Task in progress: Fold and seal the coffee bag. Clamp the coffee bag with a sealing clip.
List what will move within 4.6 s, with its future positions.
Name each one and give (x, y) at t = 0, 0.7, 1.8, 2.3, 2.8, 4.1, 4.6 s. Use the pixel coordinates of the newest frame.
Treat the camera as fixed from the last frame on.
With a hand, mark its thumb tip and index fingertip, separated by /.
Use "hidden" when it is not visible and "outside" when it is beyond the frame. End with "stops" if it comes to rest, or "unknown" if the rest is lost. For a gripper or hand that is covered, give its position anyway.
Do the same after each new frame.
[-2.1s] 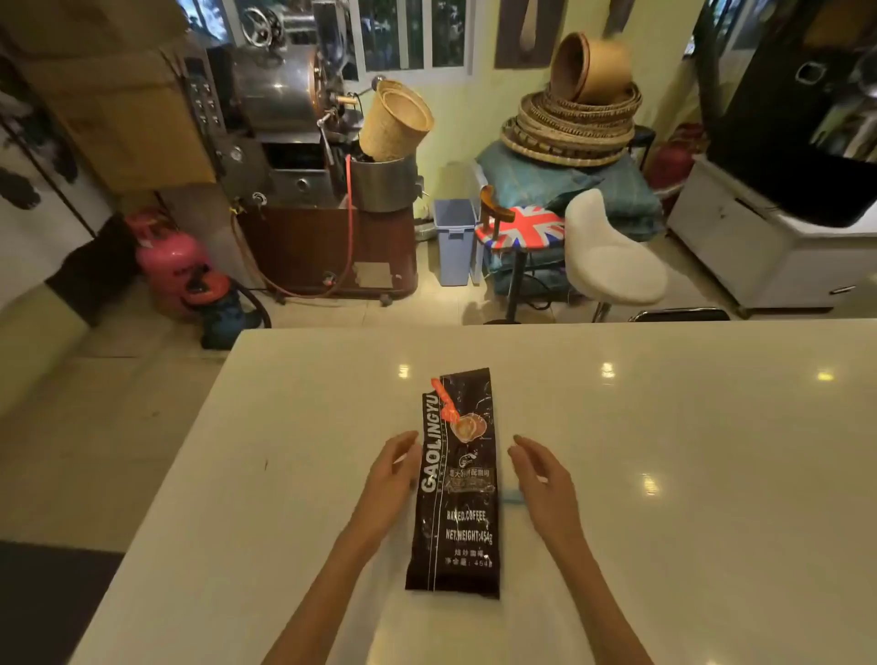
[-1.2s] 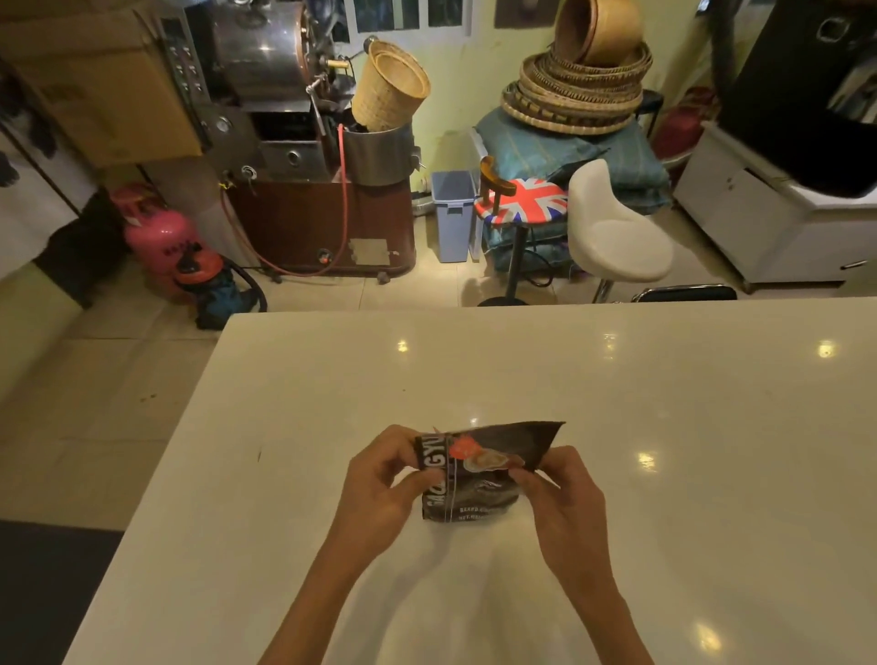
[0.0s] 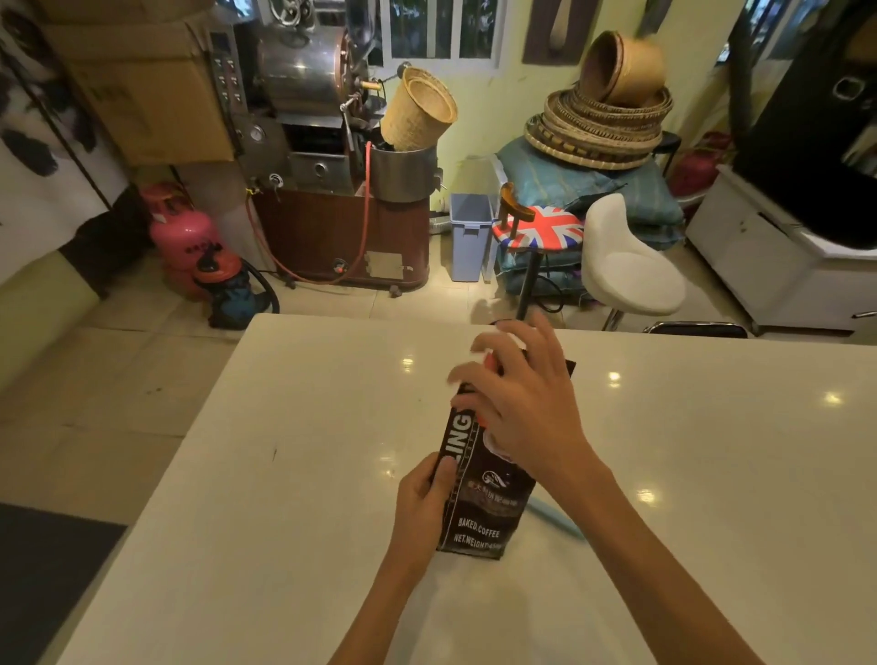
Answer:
dark brown coffee bag: (489, 473) (487, 449) (472, 480) (472, 494) (458, 501) (472, 508) (470, 509)
light blue sealing clip: (551, 516) (551, 516) (551, 516) (551, 516) (551, 516) (487, 467) (500, 487)
left hand: (457, 451)/(470, 462) (454, 448)/(465, 446) (449, 441)/(449, 438) (447, 442)/(446, 448) (431, 441)/(430, 441) (455, 460)/(464, 464) (445, 456)/(456, 477)
right hand: (455, 397)/(460, 368) (521, 457)/(511, 474) (511, 450)/(512, 444) (513, 441)/(497, 461) (529, 463)/(518, 464) (496, 474)/(505, 525) (500, 491)/(492, 474)

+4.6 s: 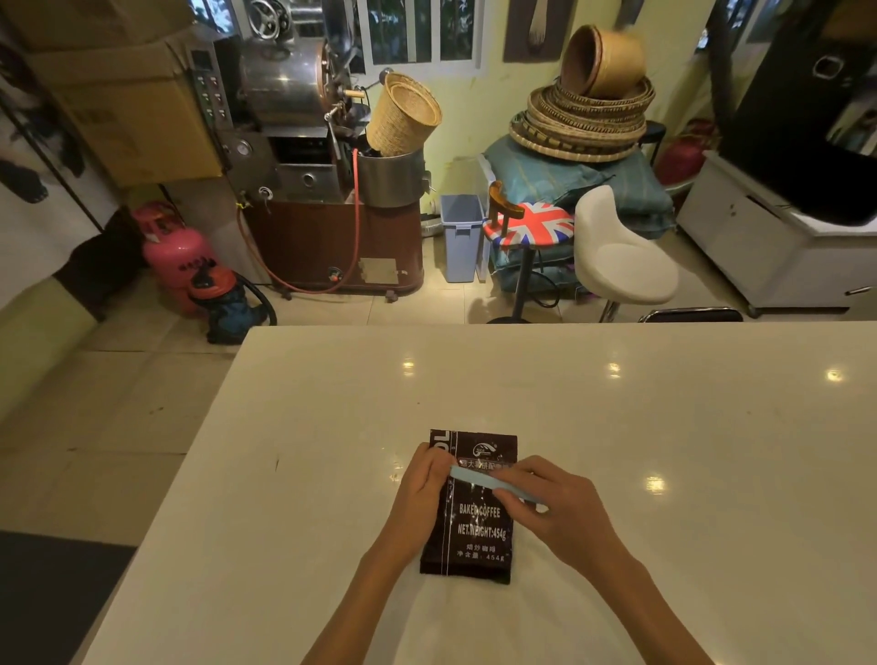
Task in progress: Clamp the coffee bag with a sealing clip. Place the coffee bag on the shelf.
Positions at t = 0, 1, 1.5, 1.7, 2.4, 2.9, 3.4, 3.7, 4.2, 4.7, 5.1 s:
dark brown coffee bag: (473, 507) (475, 503) (473, 502) (476, 501) (472, 497) (470, 498) (473, 501) (475, 498) (479, 489) (432, 495) (499, 528)
light blue sealing clip: (491, 483) (502, 450) (472, 447) (473, 444) (468, 442) (467, 442) (467, 443) (471, 440) (482, 440) (423, 466) (473, 502)
left hand: (445, 457)/(457, 477) (462, 465)/(421, 419) (462, 463)/(406, 419) (462, 462)/(410, 417) (458, 459)/(419, 421) (440, 439)/(435, 428) (435, 447)/(434, 437) (444, 443)/(442, 432) (460, 457)/(455, 448) (399, 463)/(409, 458) (481, 504)/(488, 493)
right hand: (501, 488)/(492, 472) (526, 462)/(525, 449) (490, 449)/(508, 425) (491, 450)/(504, 425) (487, 447)/(488, 435) (483, 443)/(487, 437) (482, 445)/(488, 438) (486, 442)/(491, 433) (501, 438)/(488, 449) (448, 460)/(451, 466) (556, 519)/(522, 507)

